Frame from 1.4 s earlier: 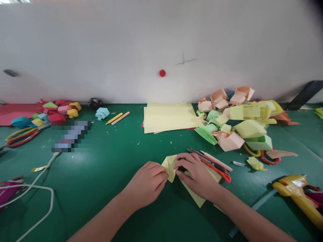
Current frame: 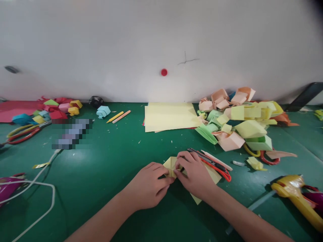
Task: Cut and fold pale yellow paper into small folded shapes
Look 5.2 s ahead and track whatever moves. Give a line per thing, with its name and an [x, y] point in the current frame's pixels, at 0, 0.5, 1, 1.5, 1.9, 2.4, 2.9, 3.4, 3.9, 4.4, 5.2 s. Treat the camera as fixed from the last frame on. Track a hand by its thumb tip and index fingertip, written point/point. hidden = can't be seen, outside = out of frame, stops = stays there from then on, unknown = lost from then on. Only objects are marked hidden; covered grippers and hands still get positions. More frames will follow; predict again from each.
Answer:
right hand: [178, 169]/[178, 170] [178, 167]/[177, 170] [178, 168]/[177, 170] [178, 167]/[178, 169] [178, 167]/[178, 170] [185, 166]/[177, 157] [186, 166]/[177, 157] [196, 174]/[174, 170] [195, 173]/[174, 171] [190, 175]/[173, 178] [191, 165]/[179, 160]

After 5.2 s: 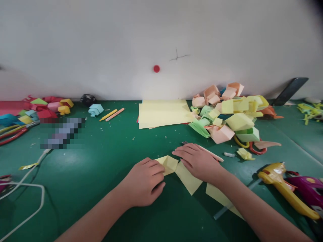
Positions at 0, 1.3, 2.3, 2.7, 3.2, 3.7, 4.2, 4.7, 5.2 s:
small folded pale yellow paper: [167, 165] [173, 177] [171, 173] stops
left hand: [164, 183]/[165, 182] [165, 181]/[166, 181] [169, 187]/[169, 187] [169, 191]/[170, 191] [168, 192]/[174, 192] [167, 193]/[173, 193] [168, 195]/[176, 193] [168, 194]/[173, 194] [166, 185]/[164, 186]
right hand: [184, 159]/[172, 155] [180, 184]/[176, 187] [179, 174]/[176, 175] [178, 174]/[175, 174] [178, 174]/[175, 176] [178, 174]/[173, 175] [182, 175]/[174, 175] [184, 174]/[173, 161] [186, 173]/[178, 178]

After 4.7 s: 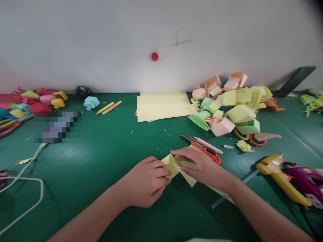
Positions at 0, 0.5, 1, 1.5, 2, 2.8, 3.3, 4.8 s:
small folded pale yellow paper: [171, 166] [170, 165] [170, 165] [168, 161] [167, 160] stops
left hand: [166, 186]/[172, 186] [164, 177]/[163, 178] [165, 176]/[166, 173] [167, 173]/[167, 173] [161, 162]/[159, 164] [162, 163]/[164, 159] [164, 166]/[165, 167] [161, 181]/[166, 168]
right hand: [183, 166]/[172, 154] [184, 166]/[176, 170] [181, 173]/[175, 170] [176, 169]/[174, 169] [173, 159]/[174, 163] [171, 156]/[173, 159] [172, 156]/[170, 155] [182, 168]/[172, 165]

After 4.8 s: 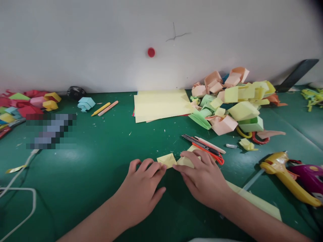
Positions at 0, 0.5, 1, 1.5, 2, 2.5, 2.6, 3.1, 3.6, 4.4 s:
small folded pale yellow paper: [167, 161] [166, 162] [167, 162] [169, 162] [169, 163] [170, 162] [170, 163] stops
left hand: [163, 185]/[167, 171] [159, 177]/[166, 171] [163, 167]/[164, 171] [164, 166]/[167, 159] [164, 163]/[165, 164] [162, 160]/[161, 162] [162, 160]/[161, 163] [166, 166]/[165, 168] [168, 167]/[169, 165] [168, 178]/[169, 168]
right hand: [184, 171]/[174, 168] [187, 170]/[177, 170] [180, 167]/[177, 163] [179, 163]/[171, 157] [178, 161]/[176, 163] [178, 160]/[177, 161] [177, 160]/[177, 162] [178, 163]/[176, 164] [180, 168]/[176, 165] [181, 175]/[174, 169]

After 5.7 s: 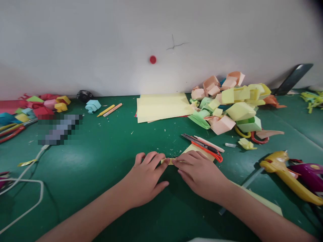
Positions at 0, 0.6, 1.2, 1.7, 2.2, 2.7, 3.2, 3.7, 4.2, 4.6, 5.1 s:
left hand: [166, 180]/[169, 164] [163, 169]/[169, 162] [162, 168]/[167, 163] [161, 169]/[163, 166] [158, 167]/[163, 164] [164, 173]/[161, 166] [167, 175]/[163, 172] [166, 174]/[168, 170] [167, 169]/[166, 169] [163, 164]/[163, 167] [162, 161]/[162, 166]
right hand: [181, 170]/[172, 165] [182, 170]/[172, 160] [175, 167]/[169, 162] [173, 167]/[169, 163] [175, 166]/[165, 161] [178, 167]/[169, 166] [181, 176]/[178, 174] [179, 178]/[173, 168] [180, 171]/[175, 171] [179, 163]/[179, 167] [178, 164]/[181, 167]

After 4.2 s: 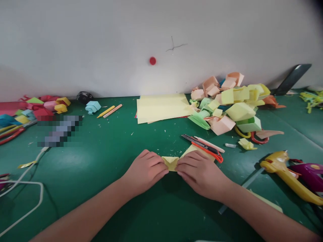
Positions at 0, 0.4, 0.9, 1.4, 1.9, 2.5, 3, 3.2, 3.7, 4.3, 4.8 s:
left hand: [167, 170]/[166, 170] [163, 165]/[164, 167] [163, 162]/[162, 167] [163, 162]/[160, 166] [163, 161]/[167, 157] [164, 165]/[168, 166] [165, 166]/[168, 168] [165, 167]/[167, 169] [164, 166]/[162, 170] [164, 165]/[167, 168] [164, 165]/[168, 167]
right hand: [180, 171]/[176, 172] [180, 164]/[180, 168] [179, 165]/[181, 168] [181, 164]/[181, 164] [179, 162]/[177, 163] [179, 162]/[178, 164] [180, 164]/[183, 166] [180, 166]/[182, 167] [179, 165]/[182, 164] [182, 165]/[173, 168] [185, 172]/[176, 171]

